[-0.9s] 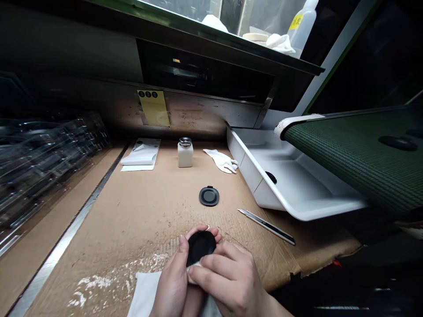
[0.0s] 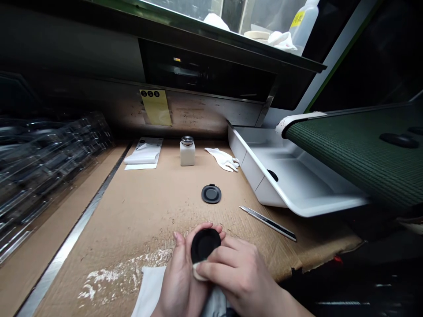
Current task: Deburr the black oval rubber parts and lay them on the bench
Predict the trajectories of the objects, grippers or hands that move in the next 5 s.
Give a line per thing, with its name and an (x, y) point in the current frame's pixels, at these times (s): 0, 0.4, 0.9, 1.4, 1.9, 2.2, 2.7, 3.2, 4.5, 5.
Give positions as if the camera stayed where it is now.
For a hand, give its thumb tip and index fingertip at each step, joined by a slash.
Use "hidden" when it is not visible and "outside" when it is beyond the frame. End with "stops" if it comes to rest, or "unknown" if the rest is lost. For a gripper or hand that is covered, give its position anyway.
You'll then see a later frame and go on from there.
black oval rubber part: (205, 245) (201, 249) (200, 251) (198, 256) (201, 248) (202, 244) (203, 246) (204, 246) (205, 247) (202, 249)
cream half-round sponge pad: (199, 271) (201, 239) (213, 237) (196, 233) (221, 245) (199, 260) (211, 262) (202, 260) (238, 210) (244, 240)
slim metal utility knife: (268, 224) (268, 224) (268, 224) (268, 224) (268, 224) (268, 224) (268, 224) (268, 224) hidden (261, 218)
left hand: (182, 231)/(210, 226) (185, 230)/(207, 225) (180, 231)/(203, 223) (181, 232)/(207, 228) (177, 233)/(203, 218) (178, 234)/(206, 225) stops
right hand: (209, 272)/(197, 272) (215, 249)/(204, 237) (217, 240)/(209, 229) (203, 248)/(193, 239) (225, 249)/(219, 238) (205, 267)/(198, 256) (216, 268)/(209, 259) (214, 271)/(206, 258) (248, 217)/(238, 208) (261, 218)/(257, 210)

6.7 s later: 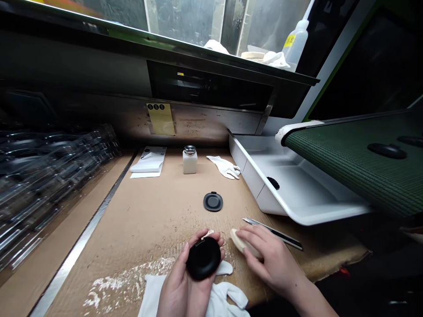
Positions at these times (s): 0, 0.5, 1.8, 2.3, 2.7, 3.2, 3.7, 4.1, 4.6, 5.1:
black oval rubber part: (203, 258) (203, 253) (205, 259) (204, 254) (203, 255) (203, 255) (214, 253) (220, 269) stops
cream half-round sponge pad: (241, 242) (205, 275) (251, 248) stops
slim metal utility knife: (274, 233) (274, 233) (267, 229) (274, 235) (274, 235) (265, 230) (261, 233) (266, 257) stops
left hand: (190, 243)/(205, 231) (190, 243)/(206, 234) (192, 242)/(212, 235) (182, 241)/(204, 232) (190, 243)/(203, 234) (191, 241)/(206, 231) (212, 256)/(211, 232) (236, 278)/(226, 243) (235, 278)/(228, 242) (240, 279)/(231, 244)
right hand: (247, 248)/(235, 236) (203, 279)/(197, 267) (268, 228)/(262, 222) (191, 302)/(195, 252) outside/(212, 270) (265, 231)/(258, 222) (268, 237)/(258, 231) (278, 257)/(265, 252) (277, 258)/(274, 264) (277, 261)/(282, 272)

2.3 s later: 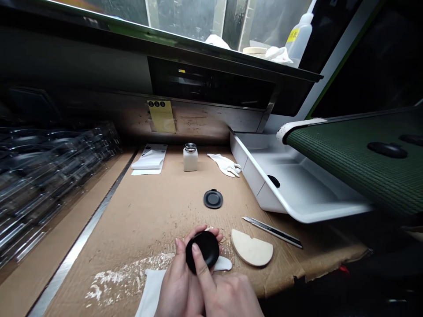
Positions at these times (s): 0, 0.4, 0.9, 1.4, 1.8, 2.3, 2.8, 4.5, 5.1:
black oval rubber part: (203, 251) (203, 252) (202, 252) (213, 250) (220, 265) (220, 266) (221, 266) (114, 227) (114, 227)
black oval rubber part: (387, 150) (387, 150) (387, 150) (387, 150) (387, 150) (387, 150) (387, 150) (306, 193) (211, 250)
cream half-round sponge pad: (252, 248) (252, 248) (252, 248) (252, 248) (252, 248) (252, 248) (252, 248) (252, 248) (253, 231)
slim metal utility knife: (273, 232) (273, 232) (264, 228) (260, 231) (264, 254) (261, 255) (261, 257) hidden (274, 219)
left hand: (182, 237)/(203, 229) (189, 240)/(202, 231) (190, 237)/(206, 228) (210, 253)/(210, 228) (235, 274)/(225, 240) (234, 274)/(227, 239) (238, 275)/(230, 241) unknown
right hand: (190, 297)/(194, 248) outside/(211, 266) (264, 229)/(258, 220) (267, 235)/(257, 228) (276, 254)/(264, 249) (275, 255)/(273, 261) (276, 258)/(280, 269) (303, 206)/(296, 165) (253, 245)/(242, 228)

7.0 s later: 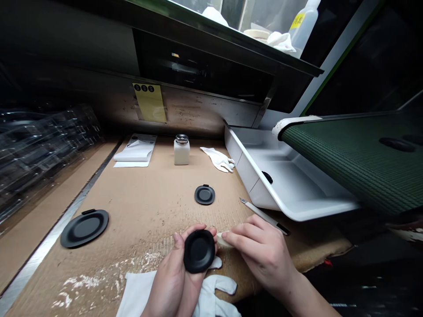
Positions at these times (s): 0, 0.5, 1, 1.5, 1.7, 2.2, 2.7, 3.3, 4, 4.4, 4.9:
cream half-round sponge pad: (223, 239) (198, 274) (209, 266) (200, 266) (235, 232) (213, 264) (206, 266) (205, 269) (252, 240) (216, 252) (243, 231)
left hand: (183, 230)/(202, 226) (188, 232)/(202, 226) (191, 236)/(210, 232) (190, 235)/(208, 230) (189, 234)/(209, 231) (191, 236)/(211, 234) (190, 234)/(210, 232) (190, 234)/(210, 231) (183, 232)/(210, 228) (191, 232)/(211, 228) (186, 231)/(209, 227)
right hand: (232, 243)/(220, 241) (214, 269)/(201, 269) (212, 261)/(203, 268) (212, 259)/(201, 263) (233, 242)/(226, 231) (222, 263)/(212, 262) (215, 276)/(205, 265) (216, 276)/(205, 265) (258, 243)/(252, 233) (227, 268)/(215, 252) (249, 234)/(243, 226)

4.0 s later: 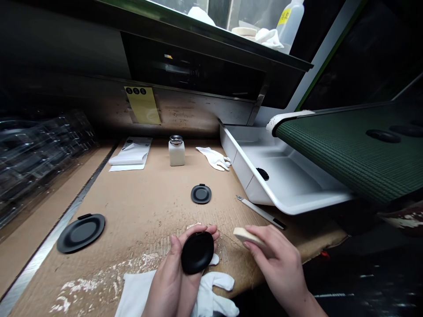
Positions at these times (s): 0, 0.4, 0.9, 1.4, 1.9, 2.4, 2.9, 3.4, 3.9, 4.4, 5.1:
black oval rubber part: (198, 253) (198, 250) (197, 251) (194, 246) (186, 255) (196, 253) (197, 257) (190, 252) (186, 256) (186, 252) (182, 247)
cream half-round sponge pad: (247, 236) (213, 249) (238, 228) (188, 258) (185, 233) (222, 236) (227, 216) (233, 243) stops
slim metal utility knife: (261, 212) (261, 212) (261, 212) (261, 212) (261, 212) (261, 212) (261, 212) (238, 199) (244, 220) (239, 214) (183, 246)
left hand: (178, 232)/(205, 227) (186, 232)/(205, 227) (181, 230)/(204, 226) (174, 233)/(200, 228) (179, 233)/(195, 224) (180, 233)/(199, 225) (183, 232)/(205, 224) (180, 237)/(192, 220) (175, 239)/(192, 227) (176, 237)/(189, 224) (172, 238)/(179, 225)
right hand: (252, 239)/(246, 229) (221, 264)/(209, 250) (243, 231)/(237, 223) (197, 268)/(189, 252) (189, 241)/(184, 230) (231, 233)/(220, 231) (236, 218)/(224, 216) (248, 210)/(237, 202) (252, 216)/(245, 217) (249, 221)/(237, 208) (199, 253)/(186, 237)

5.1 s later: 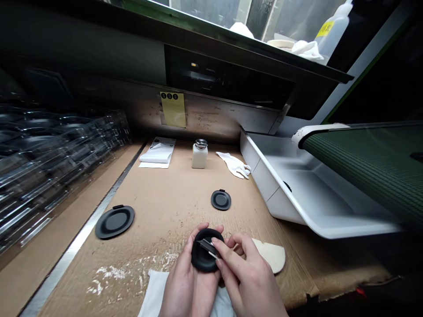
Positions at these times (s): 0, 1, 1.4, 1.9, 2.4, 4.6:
black oval rubber part: (207, 250) (209, 251) (210, 251) (211, 250) (229, 273) (251, 213)
slim metal utility knife: (213, 250) (213, 254) (214, 254) (219, 250) (296, 234) (296, 234)
left hand: (197, 239)/(205, 227) (199, 238)/(207, 228) (199, 238)/(207, 228) (199, 238)/(206, 228) (209, 240)/(235, 243) unknown
right hand: (225, 260)/(211, 241) (224, 262)/(210, 246) (224, 263)/(209, 247) (230, 261)/(215, 244) (261, 235)/(250, 221) (258, 291)/(241, 231)

